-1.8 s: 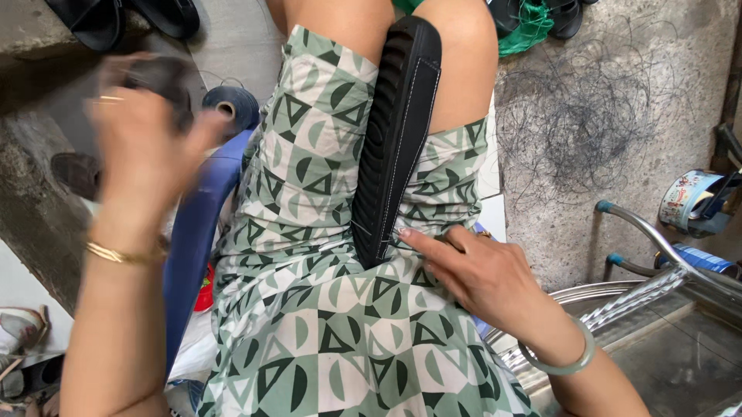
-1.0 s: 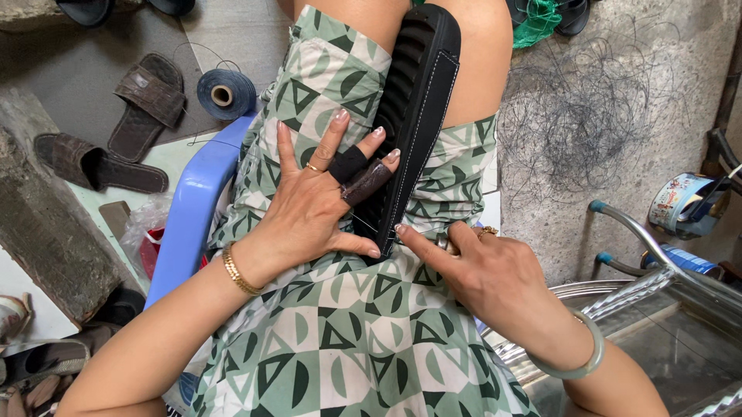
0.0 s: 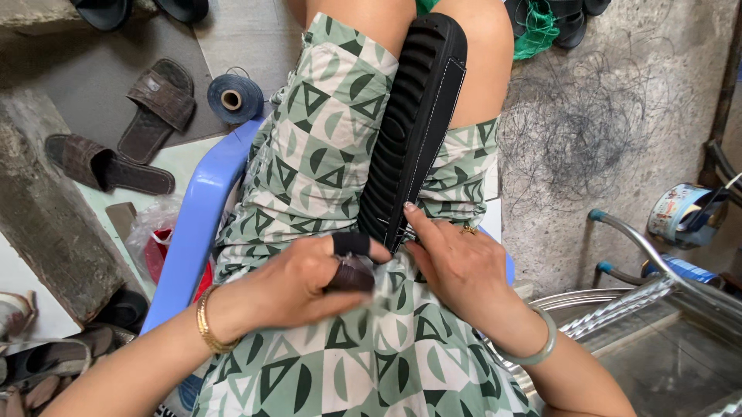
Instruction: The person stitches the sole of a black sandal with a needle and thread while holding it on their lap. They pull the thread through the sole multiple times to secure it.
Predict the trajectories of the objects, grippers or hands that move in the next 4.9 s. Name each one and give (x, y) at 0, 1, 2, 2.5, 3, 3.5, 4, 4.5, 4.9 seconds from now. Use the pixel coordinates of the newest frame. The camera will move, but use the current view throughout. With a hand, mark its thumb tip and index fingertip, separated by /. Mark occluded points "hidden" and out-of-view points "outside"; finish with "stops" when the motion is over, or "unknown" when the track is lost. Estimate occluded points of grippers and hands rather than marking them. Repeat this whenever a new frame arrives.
black sandal with white stitching: (414, 130) (415, 125) (417, 129) (418, 128) (416, 129) (414, 130) (423, 117) (423, 117) (423, 124)
stitching awl needle: (401, 232) hidden (414, 237) (431, 240) (435, 244) (415, 231) (419, 225) (423, 219) (449, 222)
thin sewing thread: (381, 222) hidden (382, 236) (383, 235) (385, 233) (404, 230) (415, 221) (418, 212) (382, 211)
left hand: (367, 282)/(369, 281) (395, 257)/(364, 255) (393, 263)/(360, 249) (391, 264)/(361, 243) (386, 263)/(374, 220) (377, 267)/(349, 248) (394, 147)/(397, 133) outside (296, 155)/(266, 74)
right hand: (412, 240)/(406, 210) (452, 286)/(455, 294) (392, 265)/(414, 242) (416, 235)/(417, 235) (423, 242)/(420, 242) (447, 219)/(450, 220) (455, 230)/(451, 214) (430, 215)/(448, 231) (445, 243)/(425, 212)

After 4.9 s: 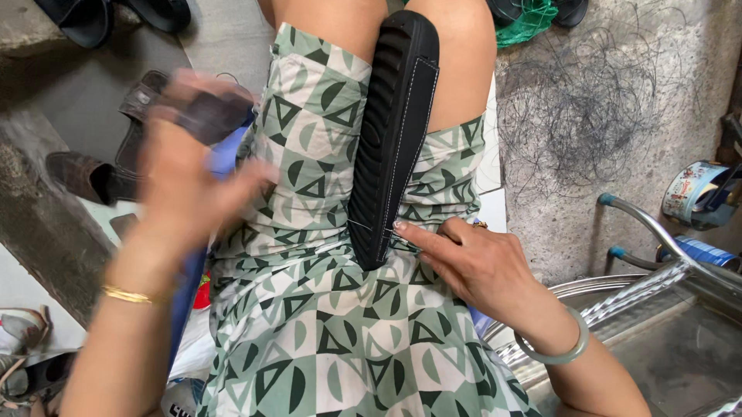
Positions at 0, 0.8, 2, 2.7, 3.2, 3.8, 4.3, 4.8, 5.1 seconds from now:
stitching awl needle: (431, 235) (428, 237) (394, 237) (400, 245) (405, 251) (417, 247) (426, 244) (412, 238) (426, 233)
thin sewing thread: (363, 226) (360, 227) (363, 231) (374, 240) (381, 245) (393, 247) (392, 241) (394, 239) (362, 228)
left hand: (272, 176)/(233, 97) (376, 259)/(380, 159) (357, 246)/(357, 242) (379, 255)/(350, 226) (353, 286)/(340, 252) (379, 278)/(342, 275) (342, 128)/(330, 145) outside (206, 106)/(162, 71)
right hand: (429, 255)/(406, 227) (434, 255)/(403, 226) (398, 248)/(406, 239) (474, 272)/(460, 252) (409, 257)/(403, 254) (683, 165)/(694, 153) (416, 244)/(434, 251) (414, 230)/(439, 236) (427, 254)/(408, 224)

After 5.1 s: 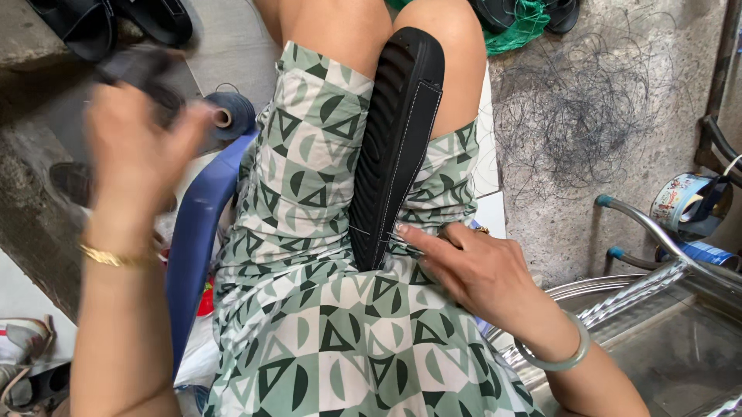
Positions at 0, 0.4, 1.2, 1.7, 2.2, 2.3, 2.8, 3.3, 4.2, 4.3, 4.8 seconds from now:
stitching awl needle: (427, 236) (428, 239) (385, 230) (394, 241) (389, 244) (397, 248) (430, 263) (601, 236) (444, 229) (464, 219) (429, 233)
thin sewing thread: (364, 232) (357, 228) (357, 228) (368, 237) (360, 235) (366, 239) (387, 255) (392, 247) (370, 225) (367, 223) (355, 219)
left hand: (212, 118)/(171, 85) (373, 267)/(378, 162) (374, 261)/(383, 164) (362, 297)/(365, 293) (380, 264)/(353, 217) (381, 255)/(343, 231) (339, 290)/(327, 277) (287, 295)/(252, 292) unknown
right hand: (428, 256)/(410, 227) (425, 258)/(400, 231) (398, 241)/(399, 232) (400, 255)/(389, 219) (400, 253)/(389, 223) (439, 255)/(415, 221) (421, 270)/(423, 269) (575, 211)/(577, 216) (425, 225)/(437, 227) (446, 227)/(446, 206) (427, 254)/(403, 225)

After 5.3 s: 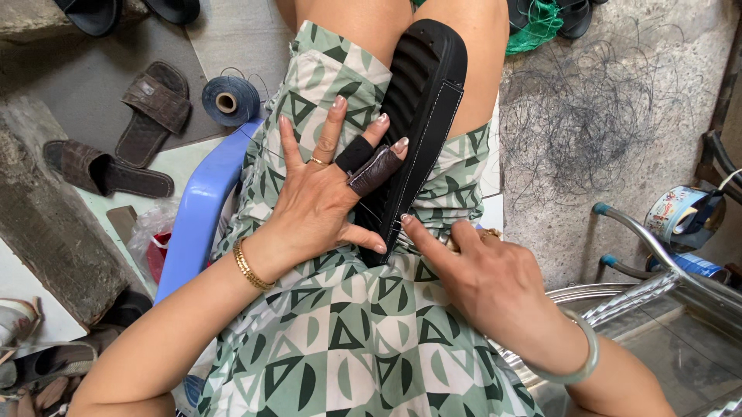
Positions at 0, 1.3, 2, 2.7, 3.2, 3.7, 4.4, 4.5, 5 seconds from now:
stitching awl needle: (441, 236) (398, 231) (403, 233) (408, 234) (501, 219) (442, 216) (452, 226) (453, 226) (428, 222)
thin sewing thread: (370, 213) (370, 228) (403, 233) (396, 229) (409, 223) (410, 210) (371, 205) stops
left hand: (382, 258)/(404, 148) (365, 241)/(361, 236) (376, 269)/(339, 281) (384, 270)/(368, 213) (355, 183)/(383, 173) outside (384, 249)/(391, 142) (386, 248)/(395, 141) (383, 249)/(399, 143)
right hand: (452, 263)/(413, 221) (407, 240)/(400, 206) (470, 270)/(454, 281) (412, 233)/(411, 227) (508, 208)/(509, 185) (432, 212)/(452, 231) (438, 243)/(418, 214) (440, 241)/(419, 214) (417, 230)/(414, 211)

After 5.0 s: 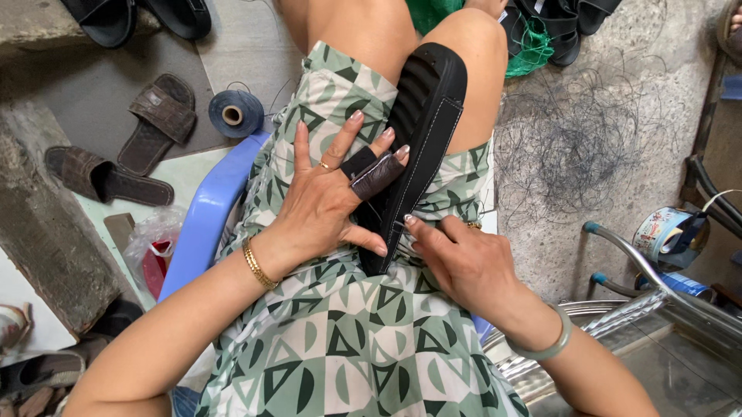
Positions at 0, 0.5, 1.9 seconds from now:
stitching awl needle: (429, 230) (405, 225) hidden
thin sewing thread: (373, 216) (371, 219) (415, 224)
left hand: (385, 256)/(403, 153) (359, 222)/(364, 213) (396, 249)/(371, 203)
right hand: (418, 238)/(415, 219) (421, 245)/(419, 213) (503, 256)/(490, 220)

